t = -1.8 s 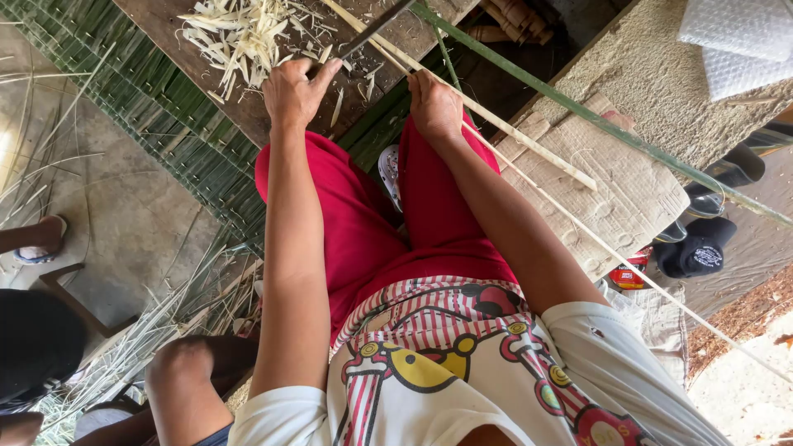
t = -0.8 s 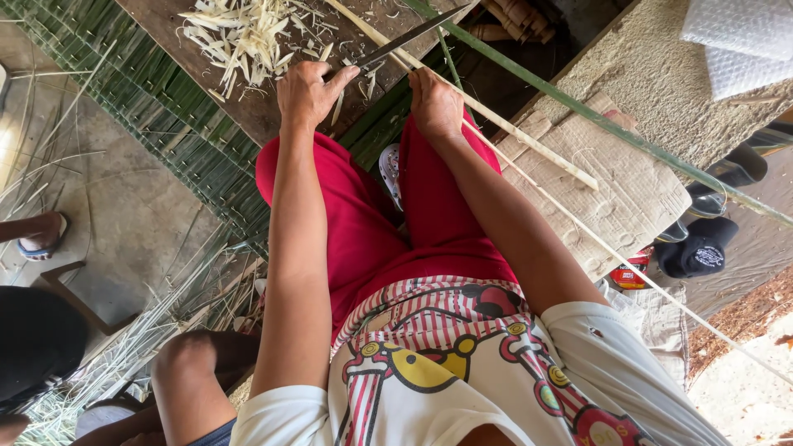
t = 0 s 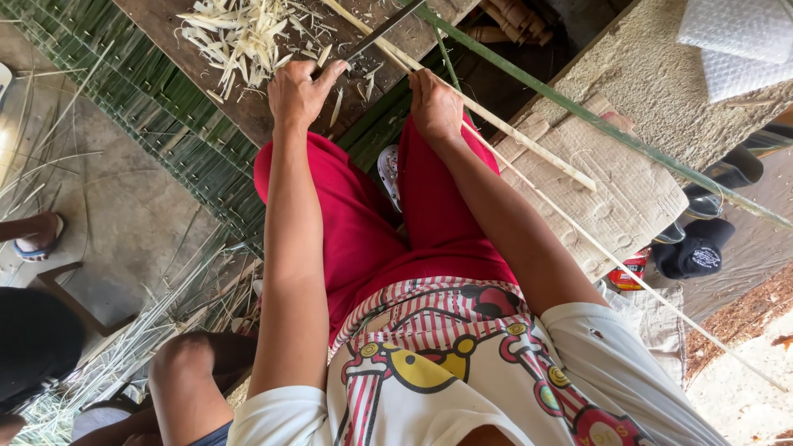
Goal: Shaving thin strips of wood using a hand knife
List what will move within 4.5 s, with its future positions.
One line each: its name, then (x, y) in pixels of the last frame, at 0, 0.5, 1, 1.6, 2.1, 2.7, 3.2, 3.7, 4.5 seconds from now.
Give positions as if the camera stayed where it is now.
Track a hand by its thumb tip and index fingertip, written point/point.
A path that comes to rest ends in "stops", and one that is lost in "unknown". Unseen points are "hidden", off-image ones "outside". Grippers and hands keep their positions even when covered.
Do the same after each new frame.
long-bladed hand knife: (372, 38) (372, 30) (373, 20) (353, 17) (318, 12) (359, 19) (361, 26) (358, 23) (317, 13)
long thin pale wood strip: (543, 195) (539, 194) (510, 168) (511, 168) (517, 171) (529, 176) (519, 177) (523, 179) (522, 183)
left hand: (343, 63)/(305, 84) (341, 53)/(340, 74) (392, 67)/(390, 74) (375, 55)/(377, 67) (326, 32)/(336, 42) (328, 56)/(309, 84) (336, 57)/(320, 85) (333, 55)/(321, 84) (305, 38)/(298, 78)
right hand: (413, 78)/(416, 87) (411, 77)/(414, 87) (415, 92)/(417, 98) (463, 121)/(463, 142) (429, 86)/(429, 101) (411, 72)/(419, 84) (416, 72)/(422, 85) (417, 72)/(422, 90) (417, 78)/(422, 95)

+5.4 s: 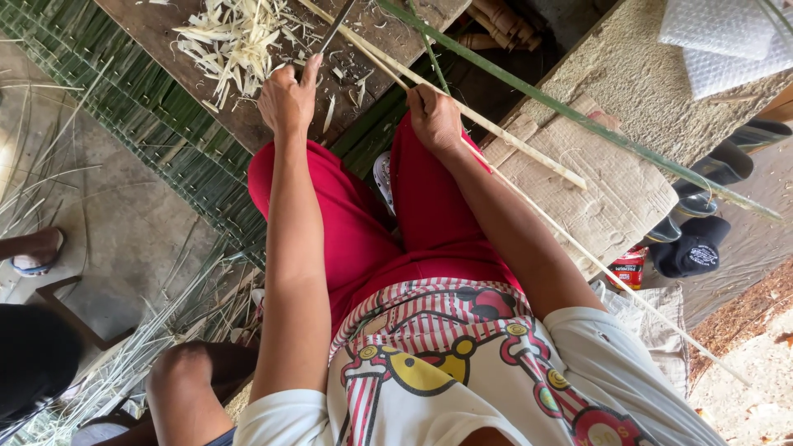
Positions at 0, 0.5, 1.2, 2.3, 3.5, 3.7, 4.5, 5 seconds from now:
long-bladed hand knife: (332, 31) (300, 18) (346, 32) (295, 17) (307, 10) (358, 26) (368, 42) (362, 36)
long thin pale wood strip: (515, 190) (515, 189) (509, 185) (507, 179) (503, 173) (505, 177) (497, 170) (498, 172)
left hand: (316, 56)/(303, 86) (289, 49)/(272, 89) (320, 60)/(295, 91) (287, 44)/(280, 82) (292, 53)/(286, 90) (319, 65)/(303, 95) (335, 73)/(306, 104) (329, 69)/(306, 102)

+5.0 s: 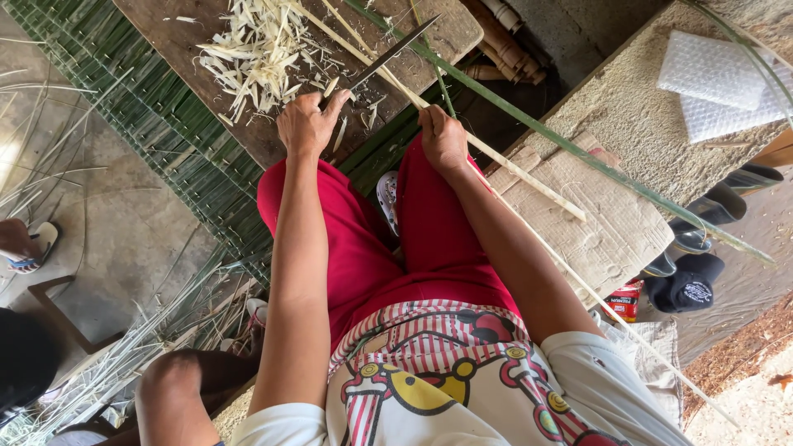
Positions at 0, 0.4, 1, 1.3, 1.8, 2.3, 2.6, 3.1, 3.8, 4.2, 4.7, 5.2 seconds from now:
long-bladed hand knife: (378, 63) (376, 63) (369, 55) (376, 64) (359, 53) (386, 66) (387, 66) (383, 69) (385, 69) (385, 70) (385, 71) (392, 80)
left hand: (344, 91)/(320, 121) (346, 88)/(318, 118) (335, 88)/(316, 99) (343, 93)/(319, 94) (331, 84)/(314, 103) (353, 93)/(319, 114) (354, 92)/(333, 96) (349, 98)/(318, 116) (355, 93)/(320, 113) (328, 74)/(317, 112) (350, 98)/(316, 116) (356, 99)/(325, 124)

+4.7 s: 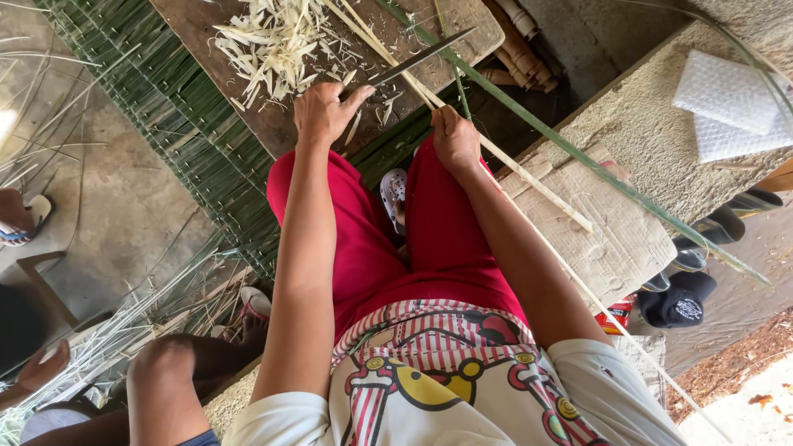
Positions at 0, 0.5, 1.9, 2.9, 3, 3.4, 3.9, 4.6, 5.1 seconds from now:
long-bladed hand knife: (406, 64) (414, 73) (339, 131) (307, 86) (309, 89) (284, 43) (296, 53) (405, 58) (415, 67)
long thin pale wood strip: (509, 199) (510, 202) (494, 181) stops
left hand: (369, 89)/(333, 104) (376, 90)/(342, 113) (307, 132)/(288, 151) (276, 110)/(264, 146) (279, 114)/(269, 150) (283, 70)/(279, 92) (290, 91)/(283, 103) (376, 96)/(346, 117) (378, 95)/(354, 119)

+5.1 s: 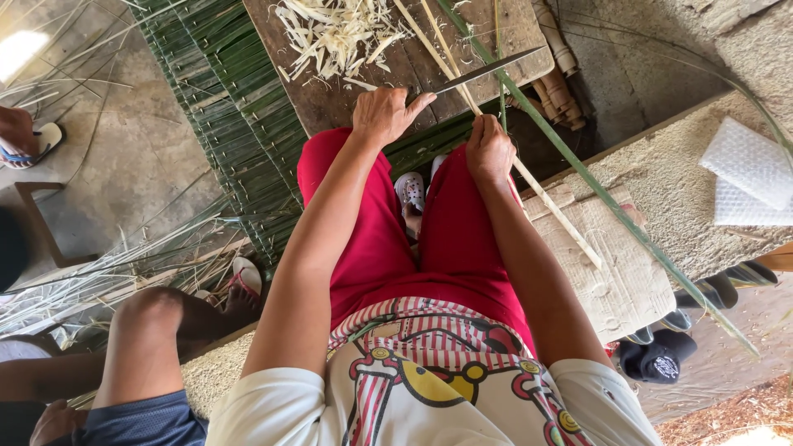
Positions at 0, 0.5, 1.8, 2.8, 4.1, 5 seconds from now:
long-bladed hand knife: (471, 76) (458, 51) (469, 81) (449, 57) (408, 43) (430, 55)
long thin pale wood strip: (517, 196) (517, 200) (530, 219) (531, 221) (465, 141) (523, 218)
left hand: (431, 95)/(399, 113) (421, 82)/(388, 103) (430, 97)/(395, 113) (413, 79)/(381, 97) (422, 80)/(424, 88) (400, 82)/(373, 99)
right hand: (478, 118)/(478, 126) (477, 120)/(476, 127) (472, 122)/(470, 131) (474, 124)/(469, 134) (475, 160)/(464, 166) (471, 126)/(470, 134)

